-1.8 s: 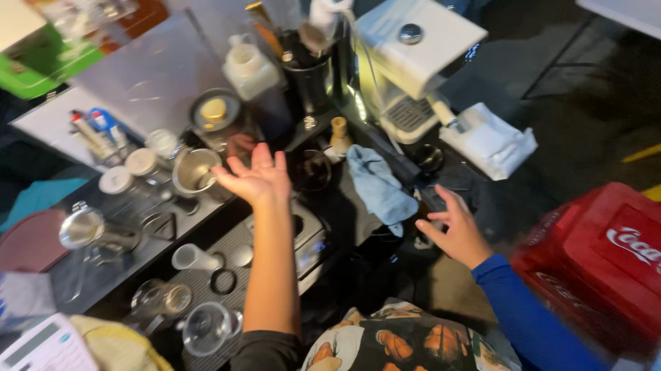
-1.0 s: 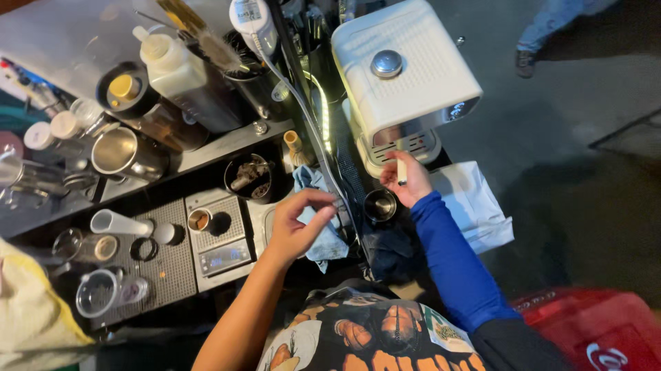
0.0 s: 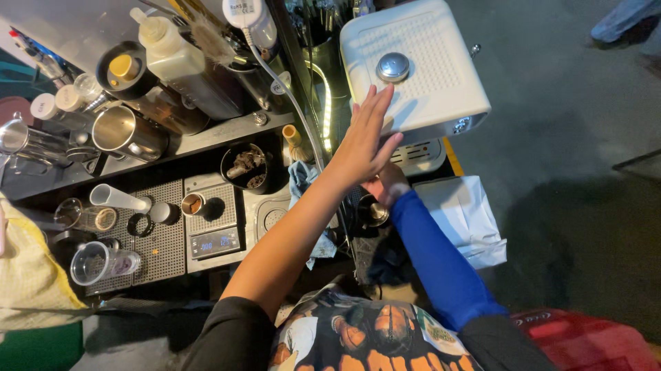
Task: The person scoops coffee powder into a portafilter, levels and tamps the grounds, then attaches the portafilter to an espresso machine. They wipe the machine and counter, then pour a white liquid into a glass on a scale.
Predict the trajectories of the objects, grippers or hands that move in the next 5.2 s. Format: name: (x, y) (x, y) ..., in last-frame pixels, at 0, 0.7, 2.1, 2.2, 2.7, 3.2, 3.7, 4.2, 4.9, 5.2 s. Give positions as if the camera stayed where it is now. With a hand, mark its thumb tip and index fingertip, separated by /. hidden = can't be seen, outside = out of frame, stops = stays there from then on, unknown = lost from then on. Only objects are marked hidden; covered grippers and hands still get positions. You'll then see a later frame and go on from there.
portafilter with white handle: (384, 204) (369, 251) outside outside (177, 345) (169, 345) (178, 335) (168, 331) (170, 320) (178, 329)
gray cloth: hidden hidden (204, 263) (207, 258) (238, 254) (181, 289) (186, 292) (187, 295) (193, 288) (160, 294)
left hand: (399, 138)/(389, 89) (375, 260)/(382, 255) outside outside (238, 324)/(252, 318) (264, 294)/(271, 295) (260, 301)/(265, 301) (233, 303)/(237, 306) (219, 309)/(214, 303) (233, 308)/(240, 309)
right hand: (373, 149)/(365, 147) (368, 300)/(367, 288) (213, 244)/(236, 229) (223, 236)/(239, 226) (284, 230)/(286, 236) (259, 283)/(264, 275) (240, 283)/(237, 279) (218, 268)/(227, 254) (219, 278)/(225, 265) (210, 283)/(211, 267)

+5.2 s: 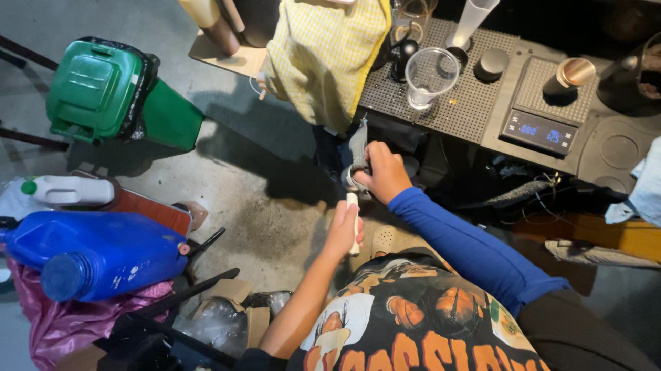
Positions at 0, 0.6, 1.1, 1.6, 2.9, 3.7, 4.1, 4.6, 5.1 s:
portafilter with white handle: (353, 197) (345, 191) (347, 190) (347, 191) (435, 149) (431, 157) (427, 155) (430, 150) (428, 148)
gray cloth: (358, 155) (357, 153) (363, 179) (374, 169) (373, 150) stops
metal dosing cup: (570, 77) (570, 77) (570, 77) (570, 77) (516, 137) (498, 121) (465, 118) stops
left hand: (353, 205)/(357, 210) (346, 200)/(350, 206) (353, 206)/(346, 202) (344, 197)/(350, 204) (428, 174)/(425, 152) (423, 162)/(433, 169) (422, 156)/(433, 166) (427, 164)/(417, 163) (424, 163)/(415, 162)
right hand: (357, 172)/(370, 158) (358, 186)/(356, 173) (364, 174)/(358, 178) (385, 182)/(379, 179) (472, 153)/(497, 138) (472, 148)/(488, 103) (445, 139)/(452, 104) (451, 135)/(451, 109) (446, 130)/(455, 106)

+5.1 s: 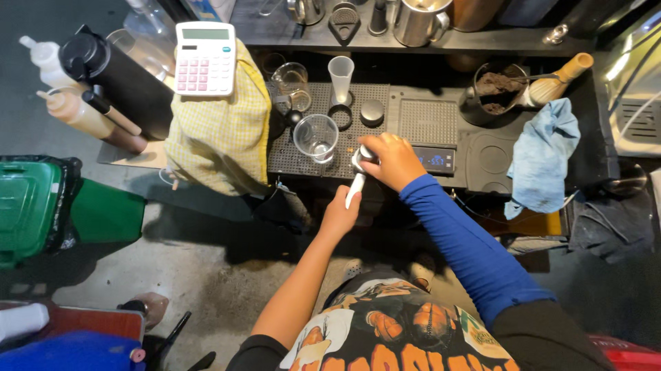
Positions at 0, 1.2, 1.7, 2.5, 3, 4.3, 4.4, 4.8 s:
portafilter with white handle: (358, 179) (331, 179) (341, 181) (357, 195) (354, 196) (360, 188) stops
metal dosing cup: (368, 154) (401, 97) (492, 34) (503, 37) stops
left hand: (358, 194)/(352, 194) (329, 197)/(326, 200) (338, 199)/(333, 202) (350, 215)/(345, 215) (345, 215)/(340, 217) (357, 203)/(349, 204) (357, 203)/(351, 203) (352, 208)/(346, 207)
right hand: (362, 163)/(362, 142) (382, 112)/(393, 85) (472, 43)/(499, 22) (600, 177)/(603, 179) (494, 180)/(494, 170) (365, 160)/(366, 144) (363, 162)/(365, 158) (406, 176)/(410, 179)

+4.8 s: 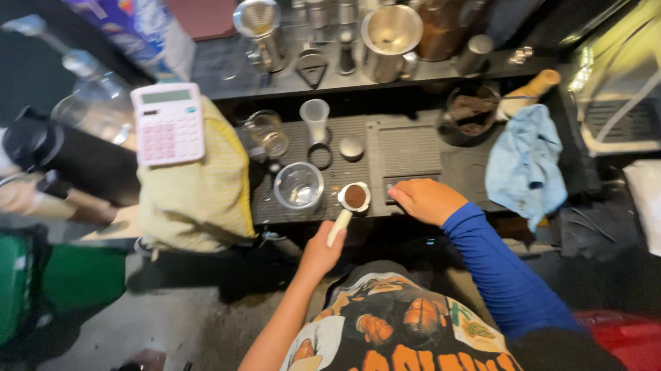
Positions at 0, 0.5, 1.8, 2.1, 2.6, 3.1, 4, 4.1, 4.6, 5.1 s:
portafilter with white handle: (346, 213) (319, 219) (332, 202) (342, 204) (341, 209) (351, 210) stops
round coffee distributor puck: (351, 147) (351, 147) (351, 147) (351, 147) (341, 145) (368, 180) (349, 143) stops
left hand: (343, 230)/(336, 230) (311, 239)/(309, 244) (333, 219)/(324, 217) (319, 226)/(307, 224) (343, 230)/(334, 230) (354, 228)/(350, 235) stops
right hand: (393, 194)/(396, 195) (488, 251)/(496, 239) (399, 240)/(383, 219) (389, 245)/(378, 223) (347, 164)/(339, 132) (376, 189)/(359, 164) (345, 142)/(340, 121) (335, 115)/(335, 99) (337, 100)/(342, 95) (330, 165)/(335, 139)

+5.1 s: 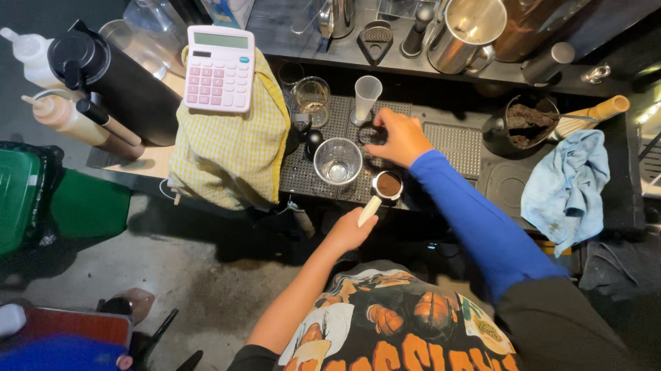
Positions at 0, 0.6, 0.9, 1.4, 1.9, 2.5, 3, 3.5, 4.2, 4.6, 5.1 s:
black dosing ring: (371, 135) (392, 181) stops
needle coffee stirring tool: (421, 23) (421, 23) (421, 23) (423, 32) (414, 111) (406, 191) (401, 195) (394, 187) (400, 176) (406, 175) (419, 182)
right hand: (367, 150)/(378, 125) (392, 199)/(395, 165) (391, 199)/(393, 166) (408, 54)/(423, 31) (460, 15)/outside (401, 195)/(405, 178) (399, 193)/(399, 178) (391, 186)/(393, 172) (394, 176)/(396, 160) (399, 173)/(405, 160) (407, 180)/(412, 167)

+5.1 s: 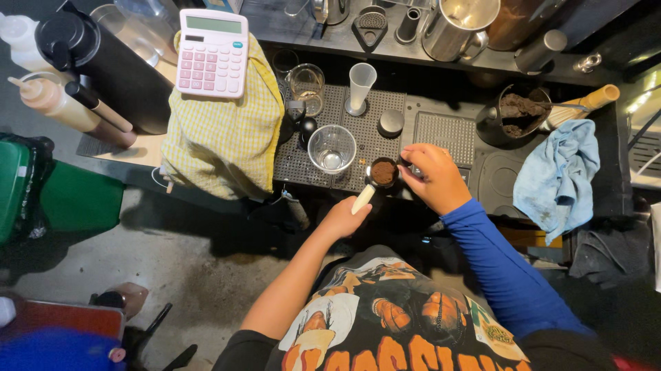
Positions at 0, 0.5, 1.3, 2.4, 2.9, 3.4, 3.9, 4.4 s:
needle coffee stirring tool: (412, 169) (400, 180) (405, 166) (399, 164) (396, 165) (393, 177) (411, 177) (413, 169)
right hand: (401, 171)/(406, 157) (395, 184)/(398, 170) (396, 171)/(399, 158) (388, 167)/(391, 153) (385, 169)/(388, 155) (386, 180)/(388, 165) (400, 181)/(402, 166) (404, 171)/(405, 156)

